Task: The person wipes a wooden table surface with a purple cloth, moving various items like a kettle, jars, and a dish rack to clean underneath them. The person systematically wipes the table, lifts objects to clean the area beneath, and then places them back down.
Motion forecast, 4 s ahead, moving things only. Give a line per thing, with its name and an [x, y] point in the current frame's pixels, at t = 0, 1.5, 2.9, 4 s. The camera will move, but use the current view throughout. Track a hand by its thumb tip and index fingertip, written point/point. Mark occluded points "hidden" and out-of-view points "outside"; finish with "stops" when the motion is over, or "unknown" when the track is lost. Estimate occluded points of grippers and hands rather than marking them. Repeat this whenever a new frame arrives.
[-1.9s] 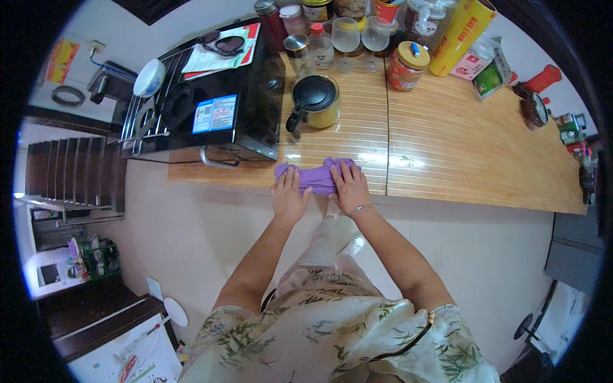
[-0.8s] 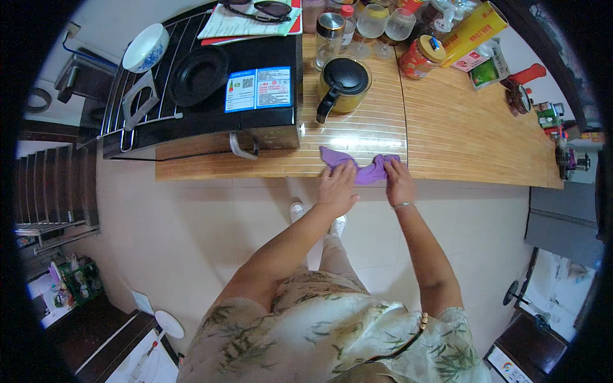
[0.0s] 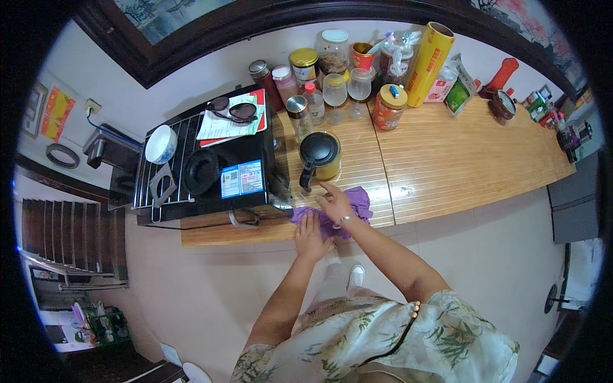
purple cloth: [335, 213] [336, 191] [354, 179] [329, 197]
glass kettle with black lid: [320, 156] [425, 135] stops
left hand: [330, 239]/[314, 214] [335, 185]/[321, 164] [361, 187]/[340, 164] [340, 215]/[317, 194]
right hand: [316, 199]/[320, 186] [434, 158]/[437, 160] [368, 194]/[367, 176] [296, 139]/[312, 115]

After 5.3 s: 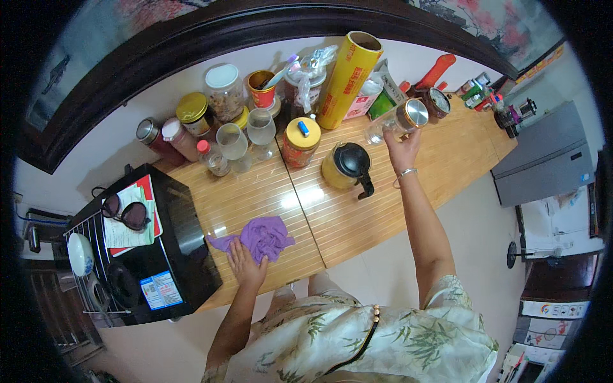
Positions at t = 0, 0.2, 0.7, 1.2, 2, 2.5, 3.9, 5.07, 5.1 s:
purple cloth: [261, 238] [258, 239] [255, 239] [255, 239] [258, 237] hidden [267, 194] [281, 241] [282, 243]
glass kettle with black lid: [346, 166] [346, 166] [346, 166] [345, 152] [352, 138] stops
orange jar with yellow lid: [300, 143] [300, 143] [300, 143] [300, 143] [302, 139] [310, 132] [294, 137] stops
right hand: [382, 130]/[402, 121] [378, 127]/[395, 122] [373, 144]/[388, 136] [363, 171]/[368, 172] [289, 174]/[287, 157] [297, 170]/[297, 155] [352, 189]/[349, 186] [291, 263]/[280, 247] [293, 266]/[282, 250]

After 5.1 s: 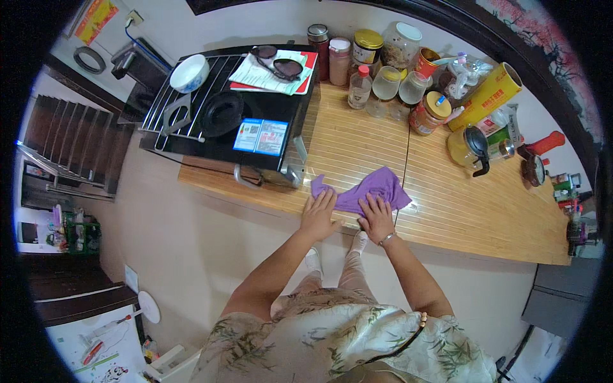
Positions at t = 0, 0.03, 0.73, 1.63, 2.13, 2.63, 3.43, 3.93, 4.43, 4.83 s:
purple cloth: [369, 192] [369, 194] [321, 204] [321, 205] [290, 201] [356, 216] [325, 208] [322, 202] [345, 192] [373, 137]
left hand: [342, 220]/[335, 192] [342, 223]/[335, 195] [305, 226]/[290, 199] [308, 229]/[294, 200] [271, 219]/[260, 194] [333, 239]/[336, 210] [291, 214]/[294, 204] [276, 217]/[276, 197] [290, 224]/[294, 203] [328, 177]/[318, 143]
right hand: [362, 218]/[363, 198] [362, 222]/[363, 202] [328, 225]/[329, 203] [339, 225]/[335, 206] [303, 221]/[298, 204] [372, 234]/[369, 218] [341, 227]/[336, 212] [343, 216]/[344, 208] [366, 195]/[367, 187] [403, 145]/[390, 122]

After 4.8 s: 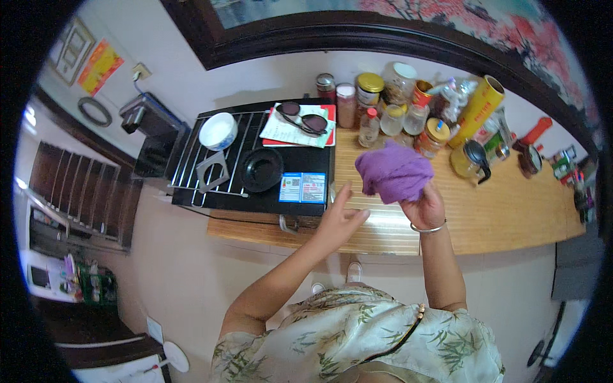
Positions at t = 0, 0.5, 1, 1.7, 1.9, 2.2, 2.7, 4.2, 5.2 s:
purple cloth: [394, 172] [384, 182] [417, 166] [402, 172] stops
left hand: [367, 213]/[352, 185] [374, 176]/[382, 175] [390, 182]/[384, 165] [149, 174]/[162, 163] [157, 166]/[171, 160] [182, 152]/[198, 150] [193, 151]/[208, 145] [189, 164]/[204, 161] [193, 160]/[205, 152]
right hand: [423, 176]/[409, 159] [398, 199]/[388, 168] [423, 173]/[431, 153] [357, 162]/[349, 158] [371, 160]/[363, 158] [380, 166]/[369, 163] [367, 159]/[355, 167] [385, 181]/[367, 185] [378, 177]/[363, 174]

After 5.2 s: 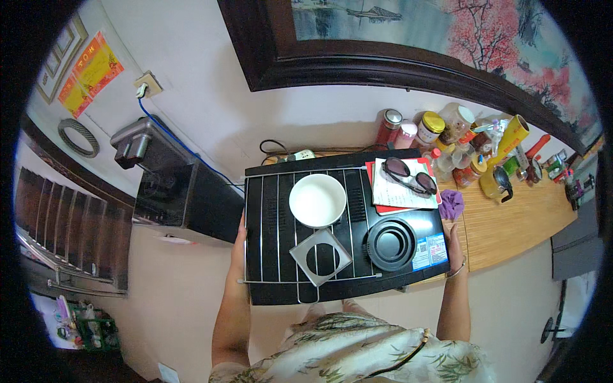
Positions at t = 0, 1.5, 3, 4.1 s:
purple cloth: [451, 204] [451, 204] [459, 245] [465, 254]
left hand: [245, 223]/[253, 207] [243, 213]/[258, 203] [246, 214]/[265, 211] [251, 220]/[262, 209]
right hand: [456, 222]/[433, 218] [462, 241]/[439, 233] [457, 248]/[454, 241] [467, 259]/[465, 253]

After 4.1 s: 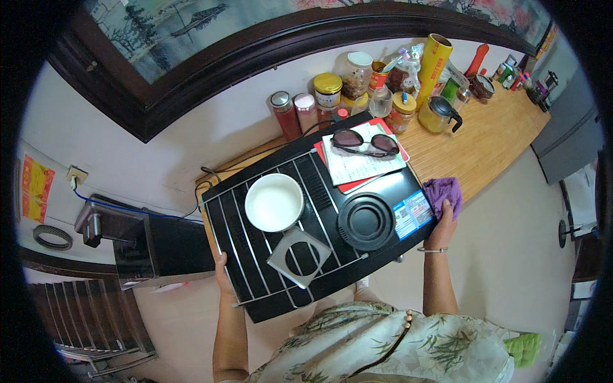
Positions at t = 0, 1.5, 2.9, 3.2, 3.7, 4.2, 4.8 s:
purple cloth: [443, 195] [454, 200] [241, 295] [241, 267] stops
wooden chopsticks: hidden [220, 248] [220, 248] [220, 248] [223, 250] [221, 235] [249, 234]
left hand: [223, 253]/[229, 237] [238, 238]/[237, 216] [221, 257]/[219, 253] [214, 254]/[212, 250] [215, 258]/[217, 256] [223, 241]/[226, 223] [203, 226]/[207, 215]
right hand: [448, 199]/[443, 193] [459, 203]/[456, 198] [248, 306]/[250, 299] [247, 282]/[253, 269] [254, 285]/[259, 274] [255, 289]/[258, 280] [265, 292]/[268, 283]

